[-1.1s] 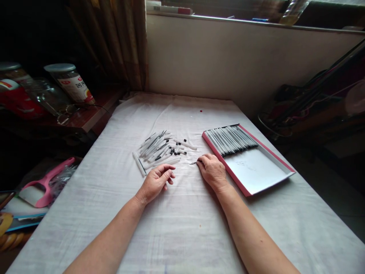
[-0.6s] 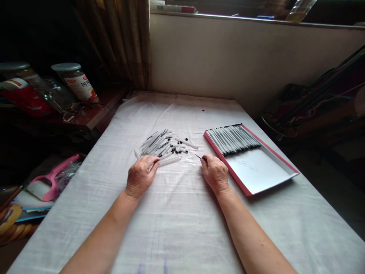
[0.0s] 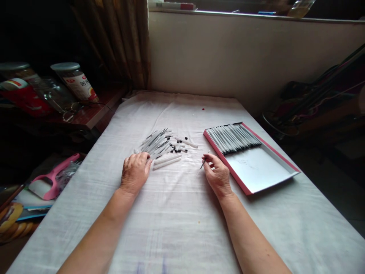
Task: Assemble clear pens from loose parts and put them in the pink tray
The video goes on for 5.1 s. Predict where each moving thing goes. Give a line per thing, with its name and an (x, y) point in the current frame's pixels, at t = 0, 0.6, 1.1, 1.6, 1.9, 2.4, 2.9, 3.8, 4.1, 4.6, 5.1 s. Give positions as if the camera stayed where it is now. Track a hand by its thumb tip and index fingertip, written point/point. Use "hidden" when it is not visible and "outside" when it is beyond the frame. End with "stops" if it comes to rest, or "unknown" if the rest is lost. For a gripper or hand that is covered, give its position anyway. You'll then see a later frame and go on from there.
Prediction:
clear pen barrel: (143, 158) (154, 164) (164, 171) (169, 177) (175, 171) (165, 163) (167, 163) (171, 167) (172, 167) stops
thin black ink refill: (204, 162) (211, 158) (201, 167) (181, 174) hidden hidden hidden hidden hidden hidden hidden
left hand: (151, 161)/(150, 159) (161, 166)/(161, 160) (173, 174)/(173, 169) (177, 179)/(176, 169) (161, 174)/(164, 172) (157, 169)/(157, 168) (156, 169)/(156, 167) (159, 172)/(158, 170) stops
right hand: (205, 161)/(203, 155) (205, 159)/(204, 157) (190, 170)/(191, 167) (179, 177)/(177, 173) (191, 167)/(190, 165) (186, 153)/(184, 152) (181, 151)/(179, 152) (191, 163)/(189, 161) (190, 165)/(188, 163) (189, 167)/(188, 173) (191, 168)/(189, 170)

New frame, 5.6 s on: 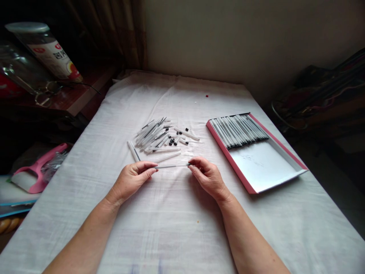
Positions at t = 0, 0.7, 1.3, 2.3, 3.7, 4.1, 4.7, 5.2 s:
clear pen barrel: (171, 166) (171, 167) (171, 168) (194, 162) (186, 170) (190, 164) (227, 136) hidden
left hand: (158, 170)/(158, 166) (157, 171)/(157, 167) (157, 171)/(156, 168) (168, 143)/(166, 142) (175, 172)/(175, 169) (173, 167)/(173, 157) (170, 165)/(172, 156) (170, 164)/(172, 159)
right hand: (191, 167)/(189, 164) (190, 167)/(187, 167) (190, 167)/(188, 171) (202, 166)/(198, 165) (198, 172)/(193, 170) (206, 164)/(201, 161) (227, 133)/(224, 135) (204, 138)/(202, 135)

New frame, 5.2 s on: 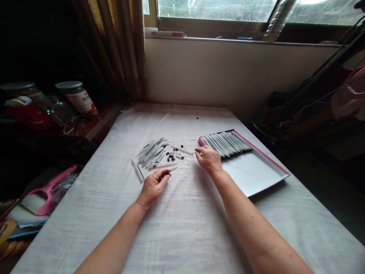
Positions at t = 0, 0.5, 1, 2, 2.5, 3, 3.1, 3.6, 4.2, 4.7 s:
clear pen barrel: (186, 152) (188, 154) (203, 159) (202, 160) (202, 160) (203, 157) (203, 156) (193, 160) (191, 163) (189, 167)
thin black ink refill: hidden hidden hidden hidden hidden (175, 149) (177, 146) (171, 166) (172, 169) (174, 169)
pile of loose pen parts: (153, 153) (153, 153) (153, 153) (161, 158) (160, 159) (157, 156) stops
left hand: (169, 176)/(171, 171) (169, 177)/(172, 174) (156, 160)/(157, 157) (159, 174)/(157, 156) (164, 172)/(167, 159) (176, 154)/(174, 156) (176, 152)/(175, 154) (163, 170)/(164, 169) (164, 172)/(165, 171) (167, 172)/(169, 168)
right hand: (197, 152)/(195, 150) (195, 154)/(195, 153) (207, 158)/(208, 156) (203, 161)/(202, 157) (204, 162)/(202, 157) (205, 161)/(201, 155) (205, 160)/(201, 154) (198, 164)/(192, 158) (192, 167)/(186, 162) (188, 169)/(183, 165)

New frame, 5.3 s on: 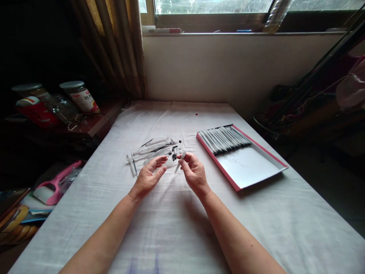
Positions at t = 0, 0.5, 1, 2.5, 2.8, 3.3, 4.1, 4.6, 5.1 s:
clear pen barrel: (180, 162) (164, 164) (160, 160) (168, 166) stops
small black pen end plug: hidden hidden (176, 152) (178, 162) (179, 168) (180, 169) (182, 166) stops
left hand: (166, 167)/(166, 158) (160, 170)/(161, 166) (158, 167)/(159, 165) (161, 173)/(165, 169) (162, 175)/(166, 171) (161, 175)/(166, 172) (161, 174)/(164, 170) (159, 171)/(160, 171) (159, 171)/(160, 173)
right hand: (180, 160)/(179, 157) (191, 155)/(188, 154) (179, 154)/(176, 153) (178, 163)/(177, 161) (179, 168)/(178, 170) (181, 167)/(180, 171) (183, 164)/(182, 166) (185, 161)/(184, 163) (182, 163)/(182, 163)

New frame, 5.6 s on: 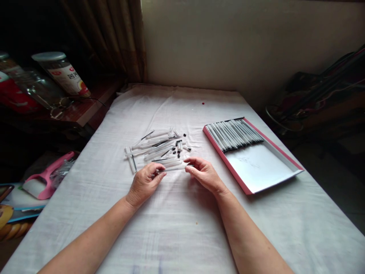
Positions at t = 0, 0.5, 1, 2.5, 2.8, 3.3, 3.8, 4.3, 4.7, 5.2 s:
clear pen barrel: (173, 168) (180, 160) (189, 156) (190, 153) (191, 152) (190, 153) (186, 157) (184, 158) (186, 163) (183, 168)
small clear pen cap: hidden hidden hidden hidden hidden (169, 153) (169, 157) (170, 158) (173, 163) (172, 168)
left hand: (165, 173)/(164, 171) (158, 160)/(160, 159) (156, 161)/(157, 159) (172, 157)/(172, 153) (173, 154)/(172, 155) (169, 149)/(168, 143) (168, 155)/(164, 154) (171, 157)/(166, 155) (173, 168)/(173, 164) (172, 170)/(172, 169)
right hand: (185, 168)/(184, 163) (195, 160)/(193, 161) (203, 156)/(201, 157) (204, 155)/(202, 155) (205, 154)/(203, 154) (204, 155)/(202, 155) (200, 157)/(198, 158) (199, 158)/(197, 158) (198, 164)/(197, 161) (192, 170)/(189, 169)

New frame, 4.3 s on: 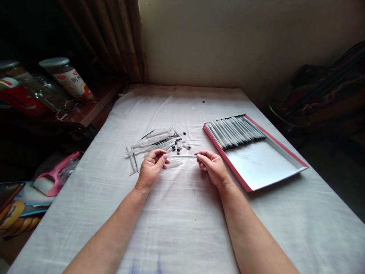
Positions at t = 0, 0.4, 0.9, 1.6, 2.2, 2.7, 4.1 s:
clear pen barrel: (182, 156) (184, 161) (182, 166) (179, 164) (225, 135) (218, 133) hidden
small clear pen cap: (168, 156) (172, 162) (171, 166) (169, 163) hidden hidden hidden
left hand: (169, 155)/(165, 154) (171, 166)/(171, 163) (170, 168)/(171, 167) (168, 164)/(168, 162) (167, 164)/(168, 158) (167, 164)/(168, 159) (149, 157)/(152, 154)
right hand: (197, 156)/(195, 156) (196, 162)/(195, 159) (191, 168)/(188, 167) (188, 165)/(185, 165) (227, 134)/(225, 136) (218, 134)/(217, 132) (192, 147)/(192, 143)

